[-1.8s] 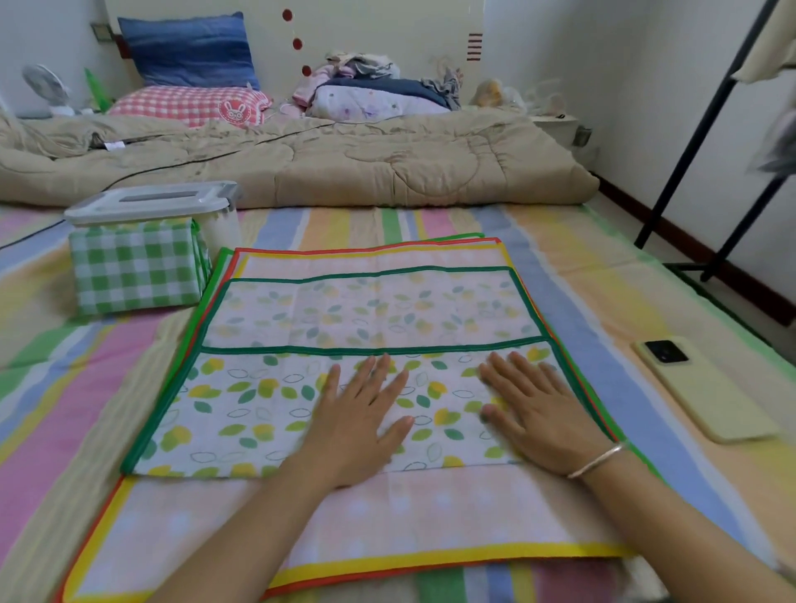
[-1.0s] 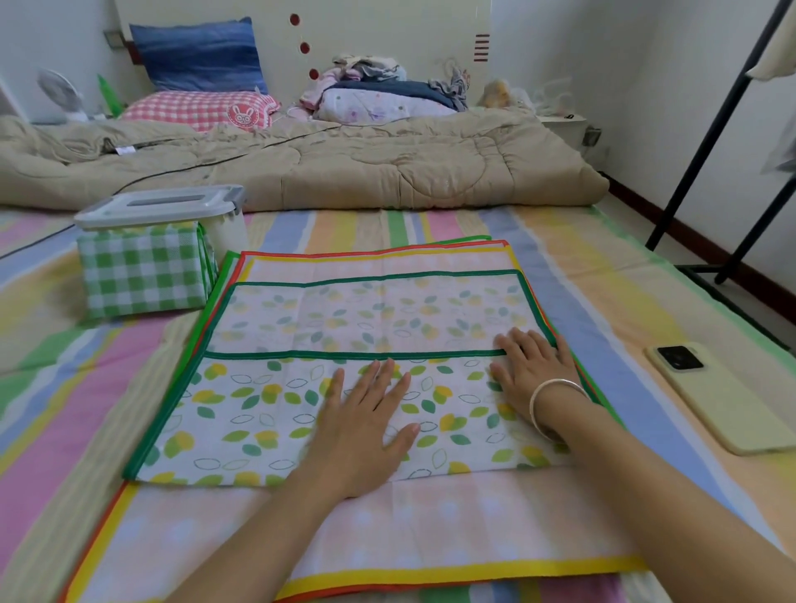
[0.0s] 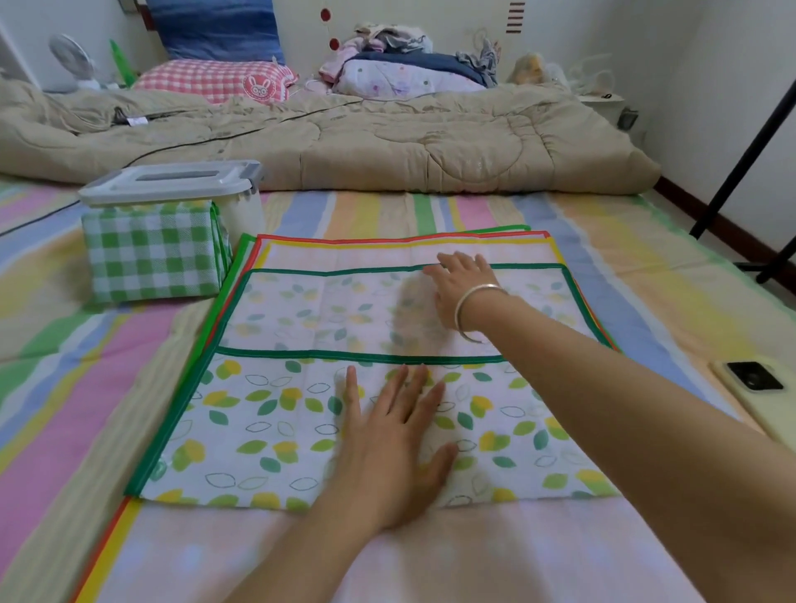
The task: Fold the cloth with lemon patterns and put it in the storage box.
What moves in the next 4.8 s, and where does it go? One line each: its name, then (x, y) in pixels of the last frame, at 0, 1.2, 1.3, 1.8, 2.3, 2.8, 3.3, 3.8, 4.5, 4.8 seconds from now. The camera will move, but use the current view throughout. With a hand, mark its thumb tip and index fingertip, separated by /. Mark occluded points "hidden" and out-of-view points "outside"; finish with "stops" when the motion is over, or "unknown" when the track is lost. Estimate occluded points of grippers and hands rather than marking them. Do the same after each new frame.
lemon-patterned cloth with green trim: (404, 367) (412, 418) (416, 420) (418, 436) (417, 442) (417, 453) (419, 450) (421, 452) stops
left hand: (453, 442)/(440, 387) (461, 462)/(440, 480) (443, 485)/(430, 478) (398, 511)/(397, 484) (396, 508)/(397, 473) (414, 525)/(416, 516) (368, 535)/(382, 546) (350, 561)/(379, 572) (375, 539)/(372, 554) (425, 404)/(422, 347)
right hand: (439, 293)/(427, 259) (457, 414)/(441, 399) (456, 432)/(441, 413) (449, 500)/(443, 475) (456, 509)/(443, 489) (464, 449)/(456, 450) (465, 486)/(454, 475) (464, 527)/(449, 512) (464, 530)/(450, 514) (462, 535)/(448, 523)

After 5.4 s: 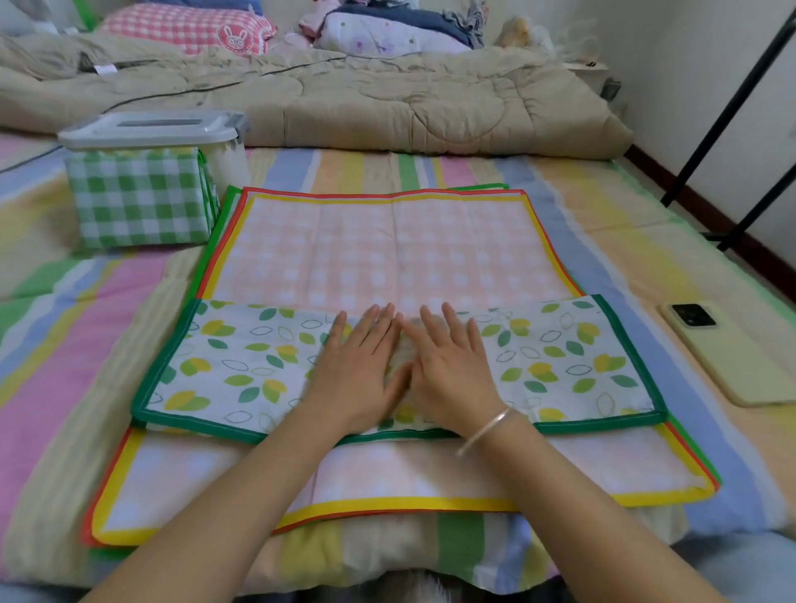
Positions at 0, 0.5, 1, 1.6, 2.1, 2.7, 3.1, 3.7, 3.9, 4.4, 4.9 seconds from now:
lemon-patterned cloth with green trim: (398, 369) (392, 373) (396, 373) (402, 372) (414, 371) (396, 372) (385, 369) stops
left hand: (407, 361)/(399, 309) (404, 360)/(397, 308) (407, 361)/(398, 309) (303, 364)/(308, 311) (244, 357)/(240, 300) (420, 365)/(411, 318) (440, 386)/(514, 371) (532, 413)/(514, 350) (530, 415)/(511, 351) (540, 421)/(517, 348) (540, 426)/(517, 349)
right hand: (416, 348)/(406, 310) (506, 351)/(509, 312) (532, 336)/(565, 301) (425, 351)/(433, 308) (425, 352)/(434, 308) (501, 338)/(511, 305) (579, 319)/(577, 293) (560, 326)/(598, 326) (564, 306)/(615, 325) (576, 335)/(614, 360) (585, 284)/(567, 319)

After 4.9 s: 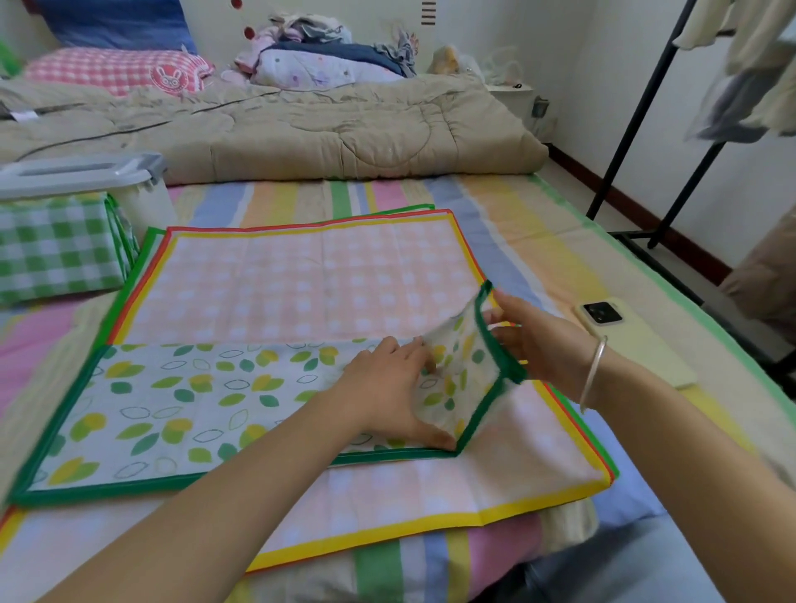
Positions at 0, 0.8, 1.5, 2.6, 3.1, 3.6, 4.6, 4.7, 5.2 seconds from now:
lemon-patterned cloth with green trim: (296, 400) (241, 412) (235, 413) (239, 415) (313, 409) stops
left hand: (457, 438)/(437, 363) (305, 357)/(318, 325) (340, 387)/(311, 357) (360, 460)/(354, 356) (417, 432)/(406, 347) (229, 421)/(251, 357) (166, 407)/(138, 417) (168, 402)/(119, 430) (171, 420)/(159, 433)
right hand: (483, 296)/(472, 331) (358, 384)/(375, 343) (357, 383)/(377, 341) (365, 391)/(377, 343) (364, 359)/(367, 317) (309, 379)/(320, 338) (252, 435)/(248, 363) (252, 436)/(247, 366) (240, 450)/(248, 370)

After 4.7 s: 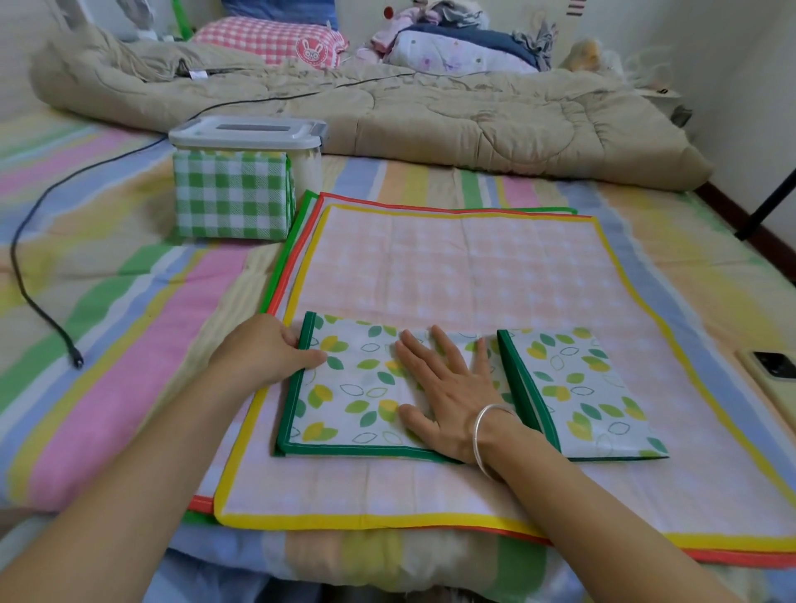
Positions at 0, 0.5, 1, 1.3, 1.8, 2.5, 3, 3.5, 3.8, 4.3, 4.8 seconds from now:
lemon-patterned cloth with green trim: (463, 390) (465, 391) (472, 394) (493, 390) (514, 392) (510, 393) (506, 394) (505, 396) (506, 395) (513, 388) (455, 369)
left hand: (326, 353)/(288, 368) (332, 370)/(324, 379) (355, 351)/(357, 354) (425, 322)/(415, 346) (489, 362)/(474, 371) (505, 402)/(484, 333) (538, 436)/(506, 341) (531, 449)/(506, 345) (530, 451)/(511, 344) (519, 411)/(507, 347) (469, 350)/(469, 359)
right hand: (403, 404)/(396, 336) (395, 414)/(395, 340) (392, 443)/(392, 331) (433, 341)/(438, 292) (471, 339)/(498, 353) (526, 358)/(516, 324) (525, 380)/(516, 332) (565, 399)/(595, 362) (563, 400)/(595, 361) (551, 402)/(578, 368) (504, 436)/(464, 360)

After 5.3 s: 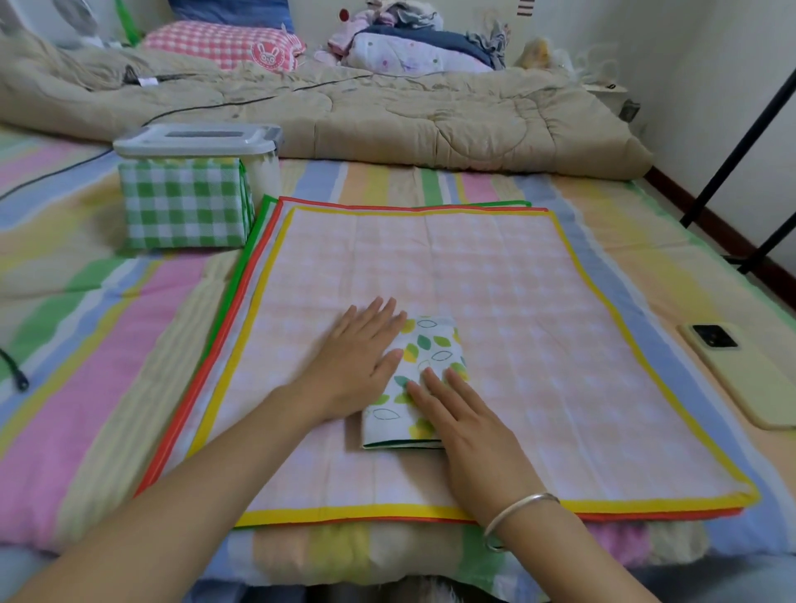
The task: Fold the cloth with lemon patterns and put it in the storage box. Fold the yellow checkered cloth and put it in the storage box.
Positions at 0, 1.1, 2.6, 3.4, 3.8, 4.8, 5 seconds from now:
lemon-patterned cloth with green trim: (414, 379) (422, 382) (333, 289) (192, 210) (189, 215) (182, 210) (182, 210)
yellow checkered cloth: (454, 317) (454, 317) (454, 317) (454, 317) (454, 317) (454, 317) (447, 333)
left hand: (397, 347)/(405, 305) (392, 324)/(382, 305) (280, 278)/(227, 236) (154, 225)/(147, 215) (159, 235)/(130, 213) (410, 424)/(405, 352) (415, 423)/(416, 354)
right hand: (452, 432)/(414, 392) (492, 415)/(467, 396) (386, 285)/(382, 242) (234, 202)/(255, 180) (221, 210)/(255, 198) (478, 485)/(462, 408) (496, 499)/(478, 447)

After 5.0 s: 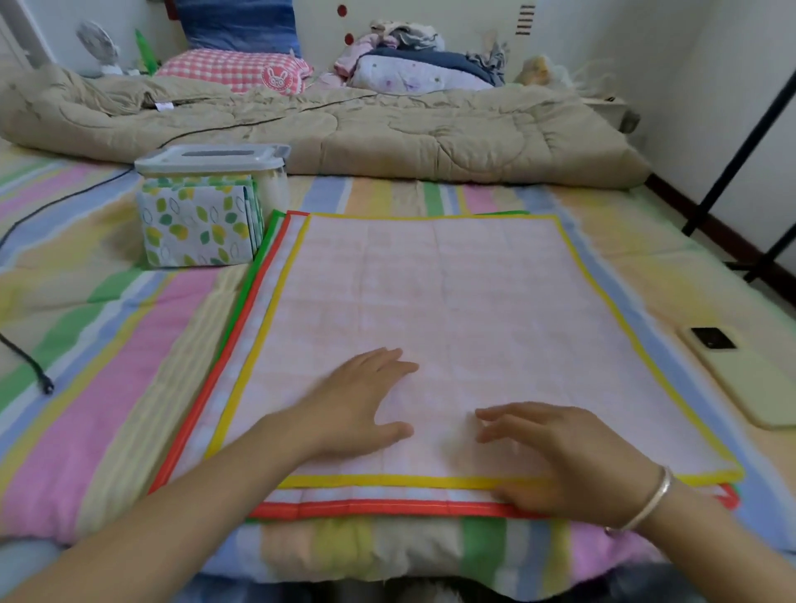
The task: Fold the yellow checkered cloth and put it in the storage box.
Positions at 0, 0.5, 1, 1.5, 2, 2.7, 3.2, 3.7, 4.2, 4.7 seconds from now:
yellow checkered cloth: (444, 333) (437, 356) (428, 346) (432, 342) (428, 339) (427, 337) (429, 341) (435, 343) (425, 334) (422, 340)
left hand: (417, 423)/(418, 358) (412, 419)/(392, 418) (397, 319)/(389, 293) (382, 373)/(385, 335) (383, 382)/(383, 343) (333, 380)/(332, 331) (335, 381)/(333, 336) (437, 347)/(440, 313) (442, 373)/(444, 341) (443, 370)/(445, 336)
right hand: (495, 494)/(477, 445) (494, 363)/(491, 366) (457, 307)/(454, 311) (449, 306)/(450, 311) (467, 397)/(459, 346) (526, 382)/(542, 348) (524, 339)/(531, 317) (523, 340)/(530, 316) (453, 271)/(461, 245) (416, 275)/(426, 238)

